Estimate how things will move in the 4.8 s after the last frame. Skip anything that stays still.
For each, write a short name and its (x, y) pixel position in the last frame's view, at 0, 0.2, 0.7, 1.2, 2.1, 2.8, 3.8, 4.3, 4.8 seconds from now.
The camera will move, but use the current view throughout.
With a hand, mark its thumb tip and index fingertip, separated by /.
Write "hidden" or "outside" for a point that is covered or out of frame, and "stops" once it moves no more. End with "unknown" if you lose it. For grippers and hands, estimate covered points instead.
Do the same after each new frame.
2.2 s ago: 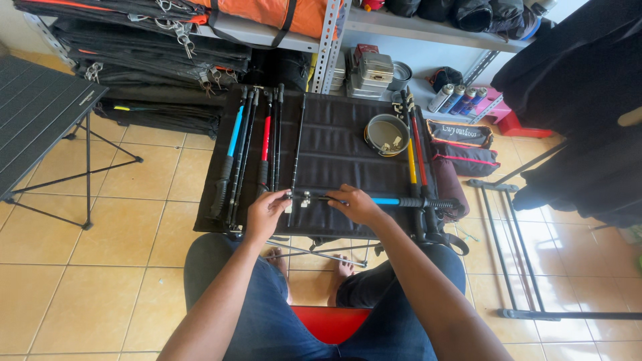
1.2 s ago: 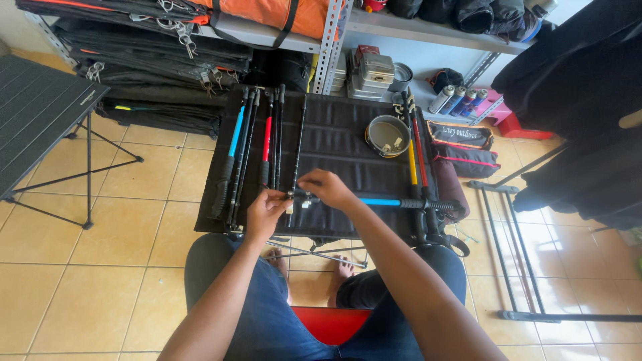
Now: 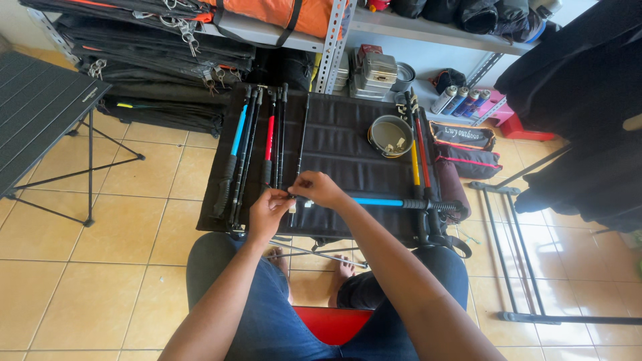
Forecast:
blue trekking pole with black grip and metal clamps: (376, 202) (376, 201) (376, 202) (376, 202) (376, 202) (381, 198) (404, 205) (407, 205) (413, 200)
thin black lower pole section: (300, 158) (300, 158) (300, 158) (300, 158) (300, 158) (300, 158) (299, 157) (305, 158) (316, 139)
left hand: (295, 202)/(285, 194) (295, 202)/(285, 194) (295, 202)/(285, 194) (295, 202)/(285, 194) (296, 202)/(286, 195) (298, 202)/(290, 192) (297, 191)/(289, 180) (303, 177)/(305, 176) (314, 154)/(320, 152)
right hand: (290, 191)/(294, 189) (290, 191)/(294, 190) (289, 191)/(295, 190) (289, 190)/(296, 190) (300, 184)/(306, 185) (342, 203)/(339, 193) (362, 201)/(360, 192) (364, 200)/(363, 191) (377, 193)/(375, 184)

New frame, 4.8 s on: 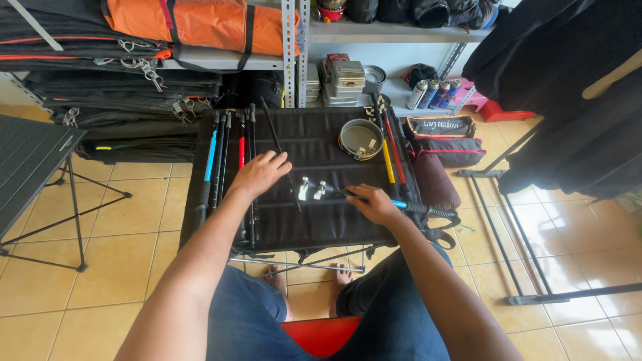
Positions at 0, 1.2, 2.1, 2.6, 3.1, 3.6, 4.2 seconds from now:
thin black lower pole section: (281, 154) (182, 200) (191, 205) (189, 210) (189, 210) (197, 211) (253, 207)
left hand: (281, 169)/(287, 167) (223, 205)/(244, 190) (232, 209)/(253, 199) (233, 213)/(252, 204) (233, 213)/(254, 204) (247, 213)/(262, 207) (239, 213)/(240, 204)
right hand: (347, 198)/(345, 189) (341, 202)/(338, 194) (344, 207)/(342, 199) (345, 207)/(342, 199) (343, 207)/(340, 199) (340, 211)/(336, 202) (344, 205)/(341, 196)

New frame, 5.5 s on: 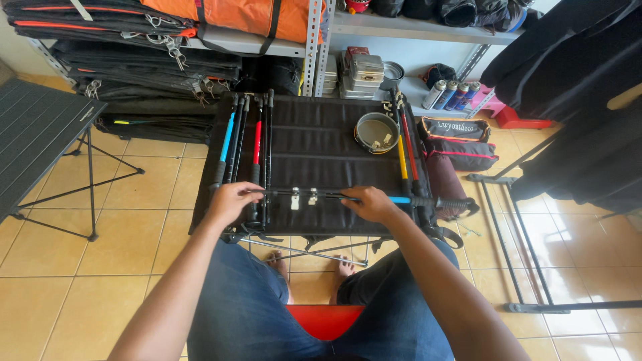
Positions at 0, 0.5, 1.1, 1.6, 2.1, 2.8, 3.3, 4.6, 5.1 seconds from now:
left hand: (260, 197)/(263, 189) (286, 212)/(289, 193) (300, 208)/(289, 205) (299, 211)/(289, 208) (300, 213)/(291, 206) (298, 213)/(291, 206) (301, 215)/(292, 206) (314, 216)/(290, 210) (310, 215)/(303, 203)
right hand: (341, 200)/(339, 192) (336, 204)/(333, 196) (335, 211)/(337, 203) (308, 222)/(323, 205) (308, 214)/(319, 209) (306, 199)/(311, 206) (311, 197)/(310, 201) (310, 201)/(308, 200) (308, 201)/(309, 203)

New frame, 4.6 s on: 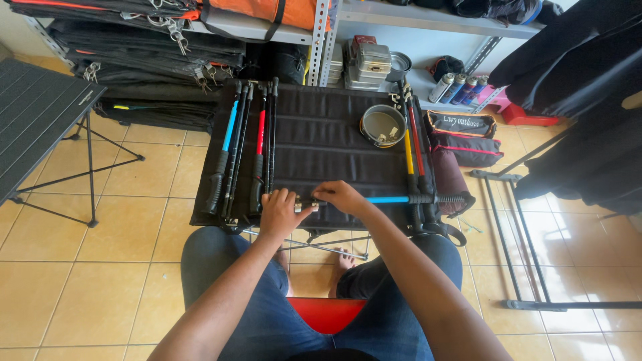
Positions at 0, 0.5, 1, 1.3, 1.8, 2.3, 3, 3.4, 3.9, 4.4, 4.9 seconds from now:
left hand: (318, 209)/(293, 202) (314, 208)/(306, 196) (307, 206)/(310, 198) stops

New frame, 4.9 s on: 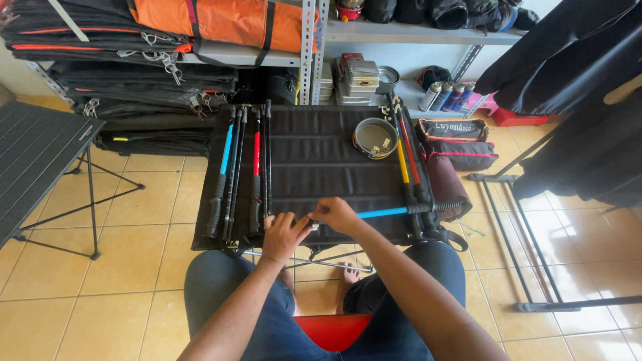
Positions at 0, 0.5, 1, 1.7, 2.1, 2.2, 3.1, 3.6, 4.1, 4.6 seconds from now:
right hand: (309, 217)/(315, 216) (308, 213)/(315, 215) (310, 215)/(313, 215) (310, 216)/(315, 215) (311, 216)/(314, 215) (310, 216)/(315, 216) (311, 215)/(313, 211) (314, 232)/(319, 216) (312, 234)/(317, 215) (310, 222)/(317, 215)

